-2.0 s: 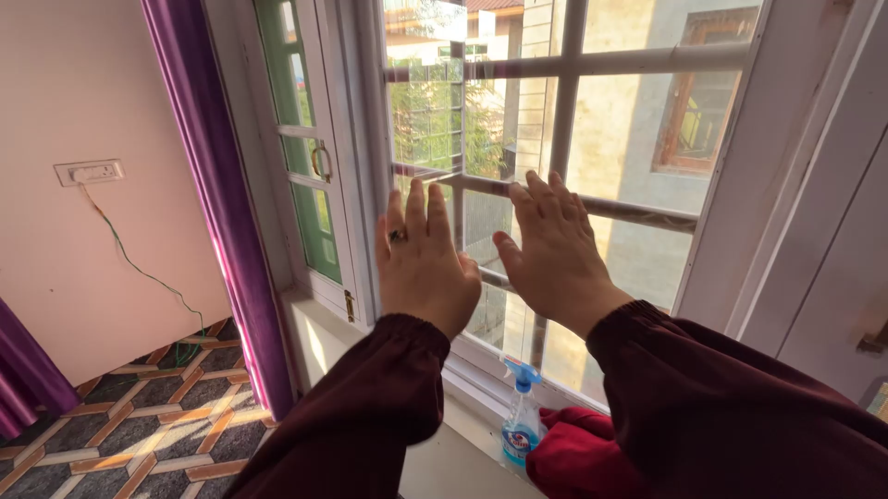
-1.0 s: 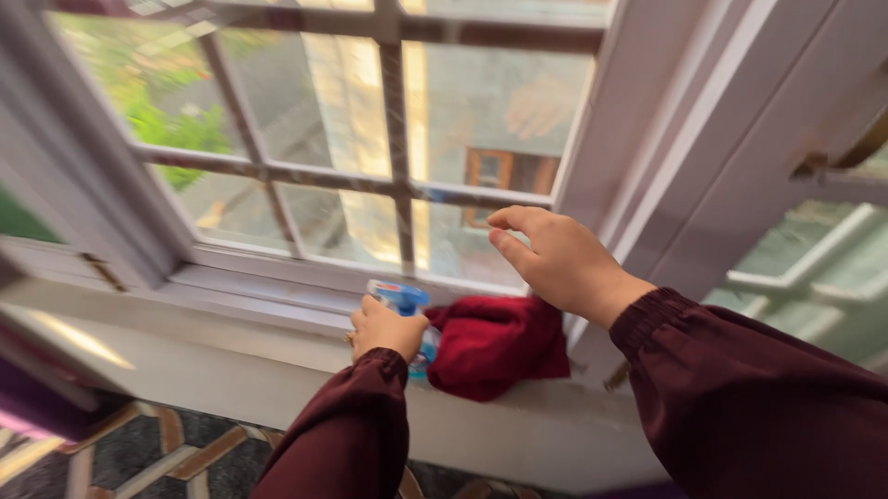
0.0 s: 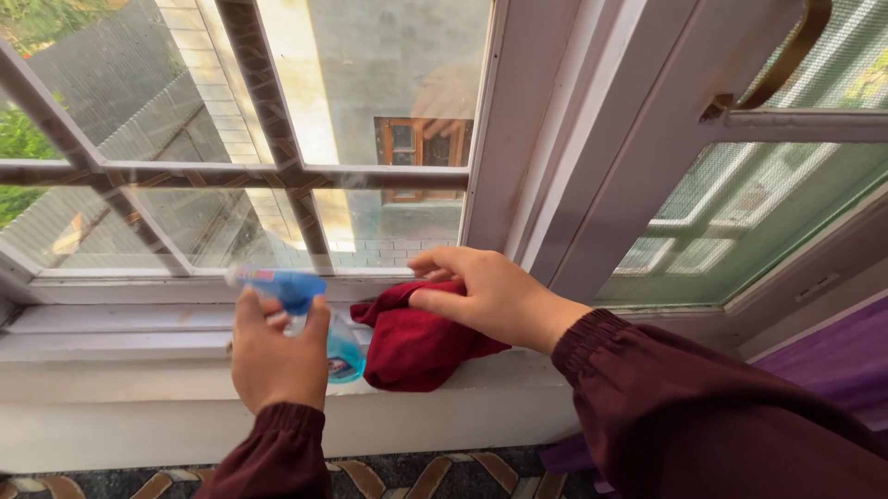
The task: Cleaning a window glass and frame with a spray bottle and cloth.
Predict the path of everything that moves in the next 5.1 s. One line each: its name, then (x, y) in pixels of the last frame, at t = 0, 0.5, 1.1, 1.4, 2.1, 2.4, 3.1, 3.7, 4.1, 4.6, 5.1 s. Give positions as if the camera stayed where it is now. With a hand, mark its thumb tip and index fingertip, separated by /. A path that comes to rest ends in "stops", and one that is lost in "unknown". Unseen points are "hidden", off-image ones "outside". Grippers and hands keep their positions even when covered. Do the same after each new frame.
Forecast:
clear spray bottle with blue trigger head: (322, 327) (506, 357) (648, 344) outside hidden hidden hidden hidden hidden hidden hidden
left hand: (320, 303)/(265, 299) (498, 301)/(456, 259) (627, 265)/(603, 195) outside unknown
right hand: (422, 298)/(416, 266) (474, 342)/(454, 289) (636, 293)/(657, 241) outside unknown

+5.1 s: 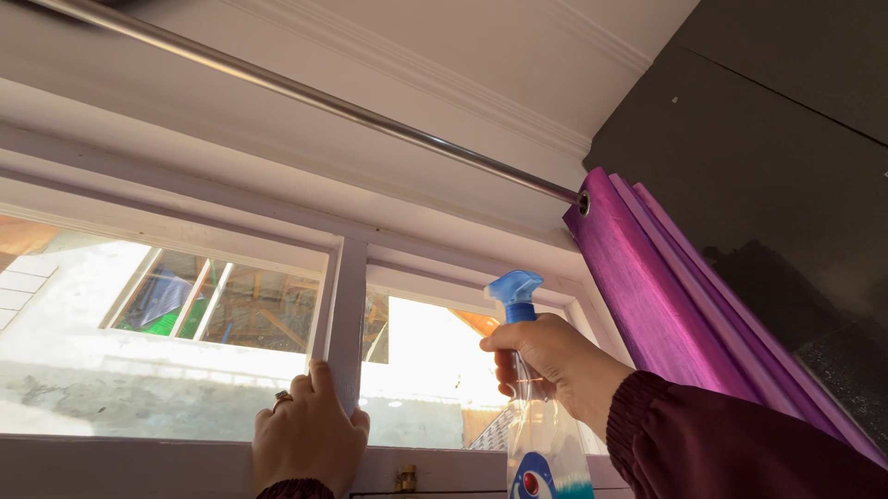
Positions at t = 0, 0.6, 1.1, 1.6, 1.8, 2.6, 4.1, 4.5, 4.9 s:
clear spray bottle with blue trigger head: (537, 412) (539, 431) (538, 439) (550, 471) (558, 473) outside hidden hidden hidden
right hand: (485, 344)/(500, 356) (478, 353)/(480, 357) (476, 359)/(479, 358) (477, 410)/(498, 421) (496, 411)/(508, 417) (538, 421)/(533, 418) unknown

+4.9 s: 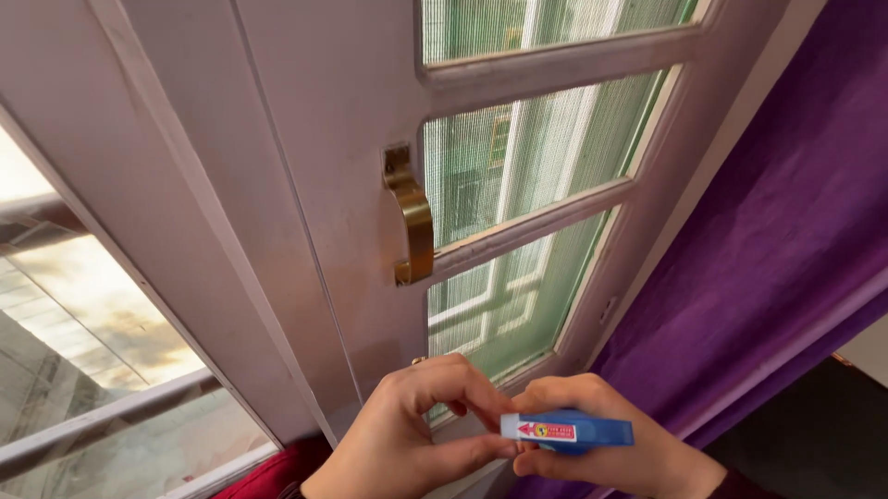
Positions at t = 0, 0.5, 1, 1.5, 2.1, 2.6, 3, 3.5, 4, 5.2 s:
clear spray bottle with blue trigger head: (569, 435) (562, 468) (567, 472) (581, 435) (639, 337) (641, 300) (630, 301) (629, 276) (594, 285) (710, 197)
left hand: (508, 451)/(497, 423) (496, 485)/(496, 460) (508, 495)/(496, 464) (520, 429)/(523, 395) (522, 232)/(545, 254) (499, 345)/(522, 365) (541, 354)/(562, 344) unknown
right hand: (517, 466)/(508, 434) outside/(511, 477) (530, 487)/(519, 461) (530, 464)/(516, 425) (611, 268)/(614, 264) (664, 194)/(658, 214) (648, 205)/(644, 210) (615, 197)/(613, 189) (593, 188)/(580, 191) (747, 74)/(737, 80)

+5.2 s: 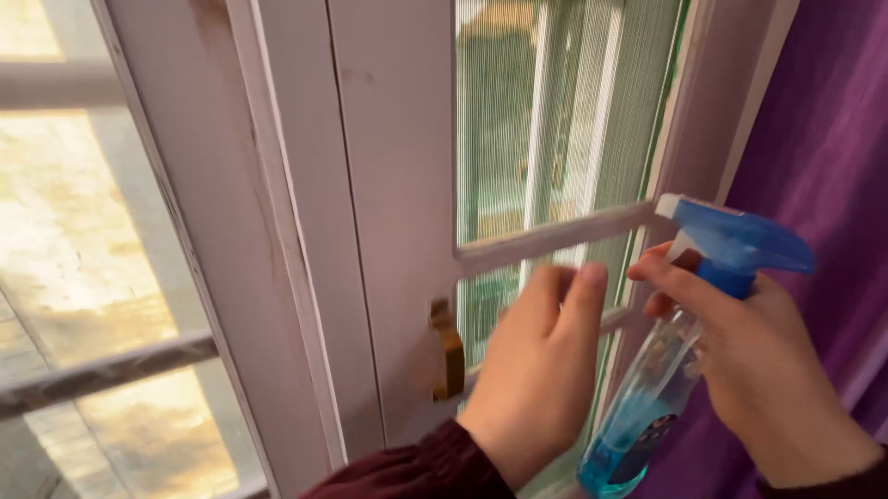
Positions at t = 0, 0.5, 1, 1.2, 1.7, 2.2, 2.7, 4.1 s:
clear spray bottle with blue trigger head: (670, 353) (814, 115) outside outside outside outside outside outside
left hand: (588, 272)/(583, 304) outside outside outside outside outside outside outside
right hand: (661, 263)/(659, 265) outside outside outside outside outside outside outside

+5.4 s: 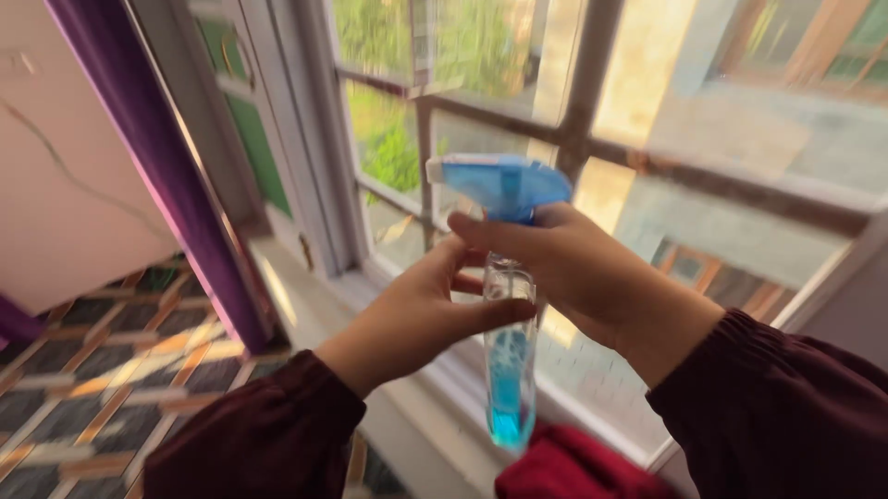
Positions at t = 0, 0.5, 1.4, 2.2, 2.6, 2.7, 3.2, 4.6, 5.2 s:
clear spray bottle with blue trigger head: (509, 305) (422, 432) (413, 440) (362, 480) (362, 480) (362, 480) (362, 480) (362, 480) outside
dark red cloth: (576, 471) (576, 471) (576, 471) outside (598, 477) (613, 472) (633, 465) (213, 447) (213, 455)
left hand: (517, 296)/(507, 250) (447, 440)/(423, 392) (437, 446)/(401, 416) (488, 482)/outside (548, 404)/(573, 418) (566, 398)/(584, 407) (586, 360)/(602, 380) (209, 483)/outside (191, 468)/(168, 481)
right hand: (469, 215)/(462, 229) (402, 410)/(410, 381) (458, 471)/(470, 425) outside (598, 467)/(584, 431) (613, 459)/(613, 418) (629, 467)/(616, 424) outside/(357, 464) (420, 472)/(392, 467)

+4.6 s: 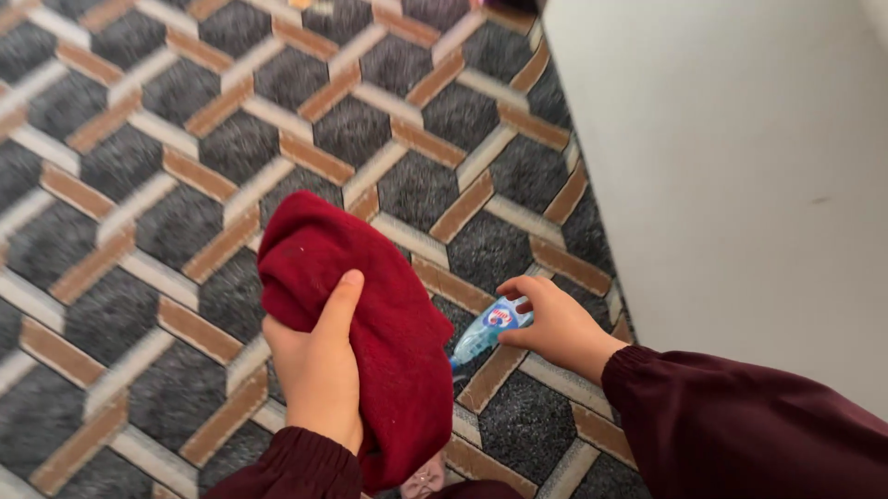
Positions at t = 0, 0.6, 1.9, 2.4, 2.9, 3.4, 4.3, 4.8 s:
clear spray bottle with blue trigger head: (486, 333) (514, 330) outside outside outside hidden hidden hidden
dark red cloth: (372, 333) (363, 290) (565, 343) (681, 380) (757, 429) hidden hidden hidden
left hand: (350, 275)/(305, 280) (333, 245)/(306, 235) (572, 293)/(470, 268) (683, 312)/(553, 278) (758, 345)/(610, 290) unknown
right hand: (501, 339)/(502, 291) (552, 313)/(524, 288) (822, 311)/outside (829, 317)/outside (810, 372)/outside unknown

